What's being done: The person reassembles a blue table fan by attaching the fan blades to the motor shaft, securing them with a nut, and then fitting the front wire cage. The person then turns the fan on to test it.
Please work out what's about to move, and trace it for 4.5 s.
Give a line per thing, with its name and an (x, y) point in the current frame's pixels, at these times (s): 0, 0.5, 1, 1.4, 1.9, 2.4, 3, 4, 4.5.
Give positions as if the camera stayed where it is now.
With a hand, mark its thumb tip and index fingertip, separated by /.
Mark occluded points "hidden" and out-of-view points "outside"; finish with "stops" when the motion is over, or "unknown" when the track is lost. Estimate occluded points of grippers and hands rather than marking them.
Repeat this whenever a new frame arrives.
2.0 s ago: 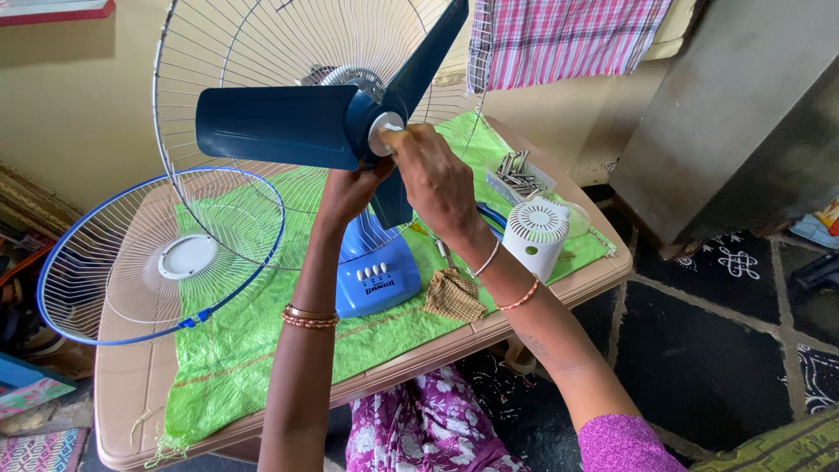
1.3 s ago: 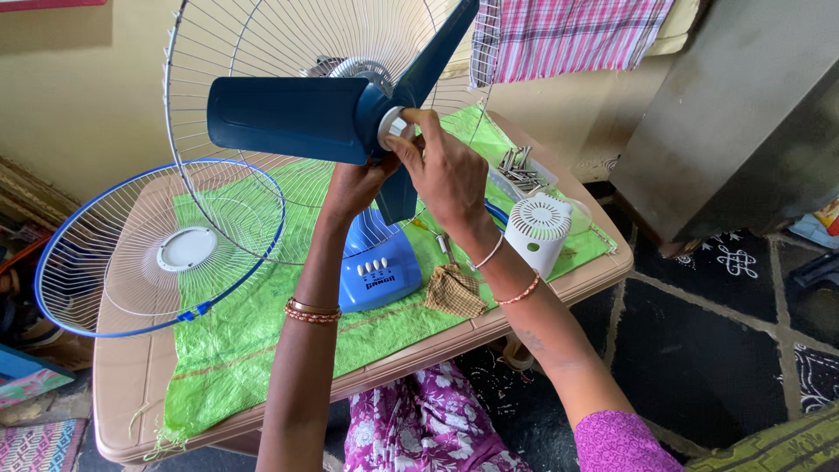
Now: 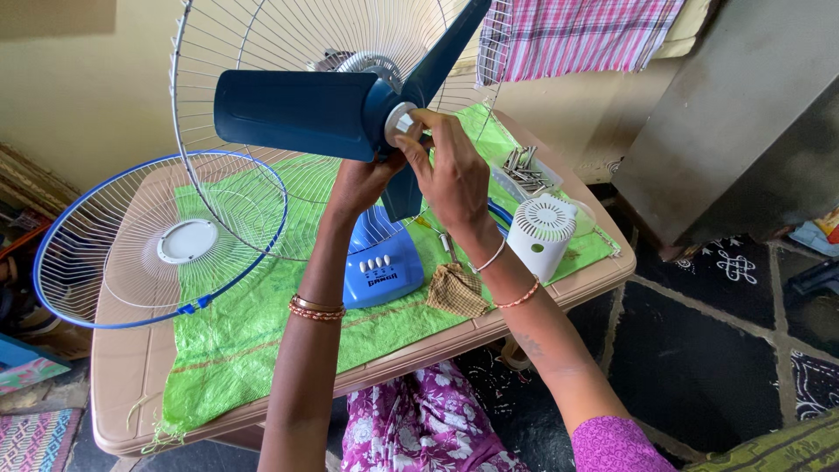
right hand: (398, 138)/(416, 117) (408, 144)/(403, 123) (397, 144)/(417, 115) (397, 144)/(414, 124) (402, 146)/(408, 124) (397, 140)/(411, 122) (397, 142)/(410, 119) (415, 143)/(403, 127) (453, 253)/(449, 243)

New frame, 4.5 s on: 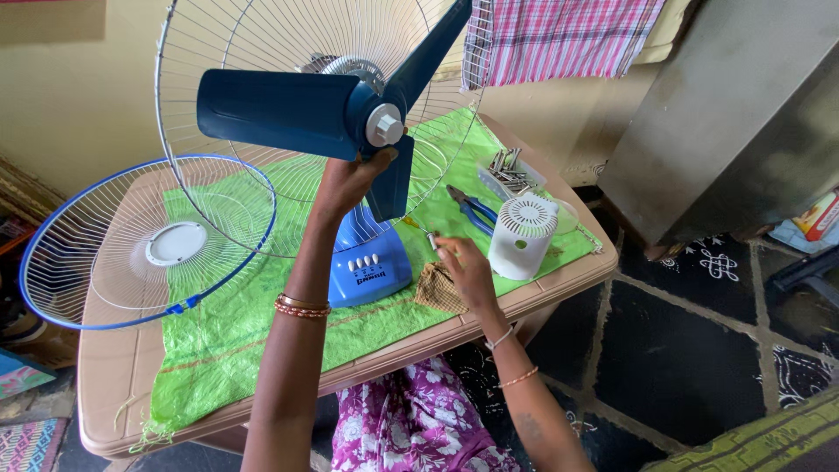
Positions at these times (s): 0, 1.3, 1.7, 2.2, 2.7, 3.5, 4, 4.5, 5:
brown checked rag: (439, 288) (449, 294) (439, 288) (431, 284) (431, 284) (426, 286) (418, 296) stops
left hand: (397, 154)/(394, 129) (452, 266)/(458, 253) (405, 308)/(410, 297) (376, 302)/(359, 281) (369, 250)/(338, 240) (349, 244)/(349, 244) (369, 254)/(362, 251) (367, 252)/(362, 251) (351, 247)/(334, 239)
right hand: (440, 250)/(437, 241) (450, 279)/(452, 272) (448, 277)/(448, 271) (430, 279)/(446, 270) (430, 278)/(447, 268) (433, 281)/(445, 269) (420, 214)/(422, 192) (376, 294)/(367, 284) (430, 157)/(435, 115)

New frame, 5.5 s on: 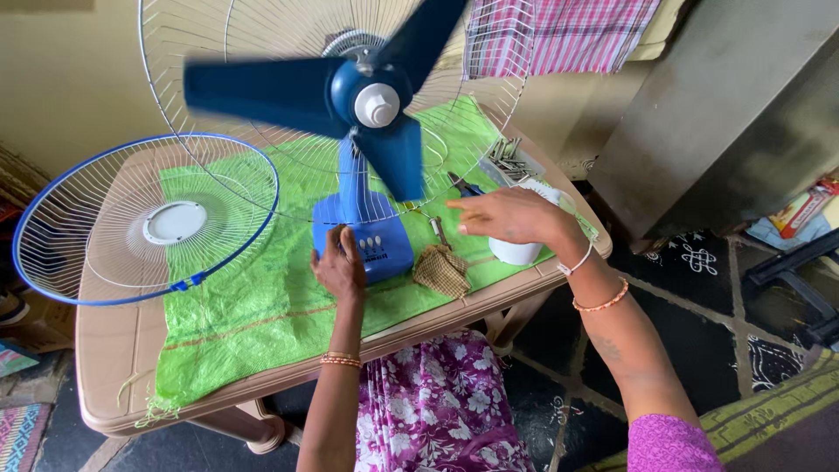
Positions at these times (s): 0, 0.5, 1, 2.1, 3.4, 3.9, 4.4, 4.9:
left hand: (348, 229)/(340, 228) (370, 234)/(342, 227) (367, 233)/(344, 218) (364, 236)/(349, 220) (360, 236)/(346, 218) stops
right hand: (463, 231)/(449, 207) (472, 159)/(482, 113) (395, 313)/(377, 276) (357, 332)/(373, 308) (478, 143)/(446, 151) (314, 164)/(302, 159) (399, 336)/(385, 319) (422, 221)/(410, 190)

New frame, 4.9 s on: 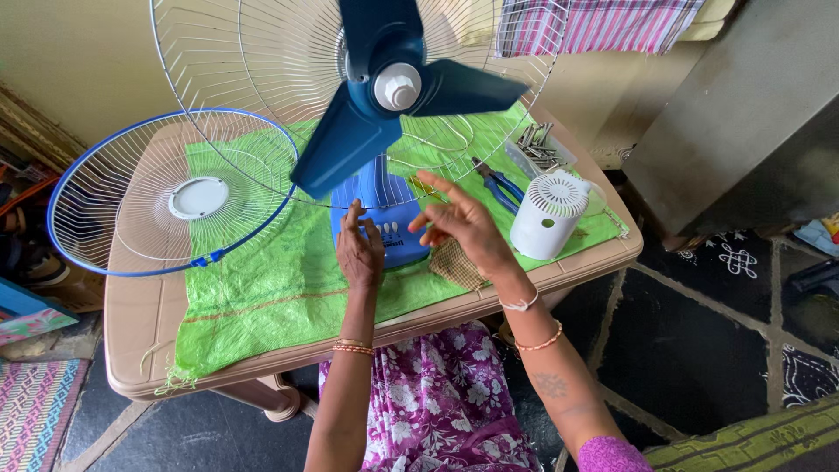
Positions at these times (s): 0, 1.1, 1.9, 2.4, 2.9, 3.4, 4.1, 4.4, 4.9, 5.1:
right hand: (432, 211)/(422, 176) (330, 307)/(320, 285) (417, 216)/(396, 208) (461, 161)/(479, 121) (477, 164)/(501, 136) (484, 141)/(467, 144) outside (294, 304)/(289, 270) (353, 264)/(333, 248) (390, 221)/(383, 197)

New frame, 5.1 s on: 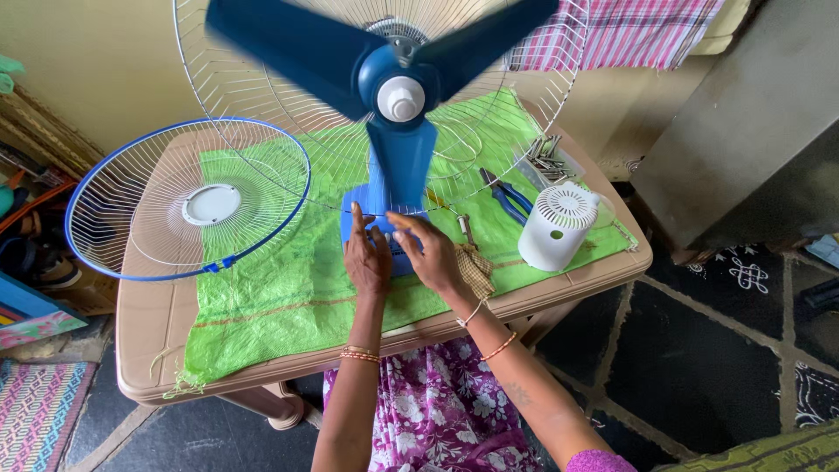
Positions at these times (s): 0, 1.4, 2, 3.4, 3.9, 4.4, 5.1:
dark blue three-blade fan propeller: (397, 90) (416, 100) (418, 92) (395, 97) (396, 101) (399, 98) (397, 91)
left hand: (376, 229)/(352, 206) (541, 304)/(542, 297) (410, 257)/(378, 224) (413, 219)/(366, 198) (512, 286)/(518, 257) (412, 133)/(402, 98) (409, 124)/(405, 93)
right hand: (396, 233)/(390, 210) (401, 249)/(421, 214) (402, 248)/(422, 211) (376, 254)/(372, 224) (378, 256)/(368, 227) (376, 255)/(370, 232) (376, 252)/(371, 224)

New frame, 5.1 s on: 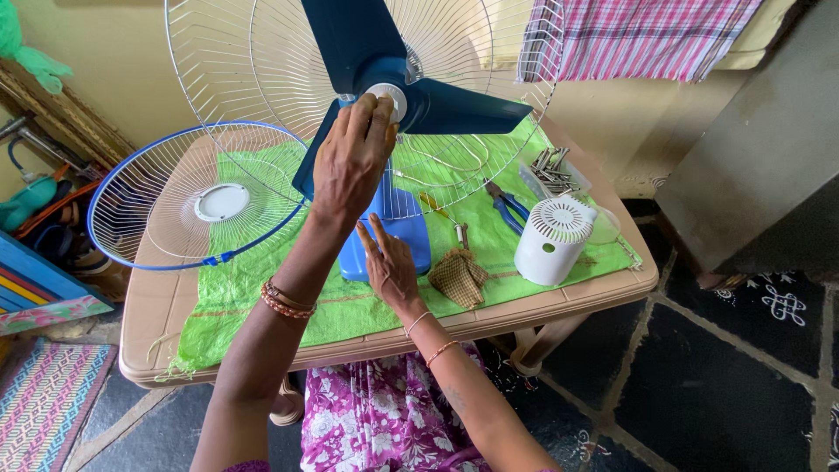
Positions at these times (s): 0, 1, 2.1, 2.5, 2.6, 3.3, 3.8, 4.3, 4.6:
left hand: (392, 128)/(385, 98) (394, 128)/(381, 99) (392, 129)/(380, 104) (386, 127)/(381, 99) (387, 129)/(384, 103) (298, 115)/(265, 72) (449, 322)/(459, 287) (437, 303)/(442, 274) (404, 259)/(405, 235)

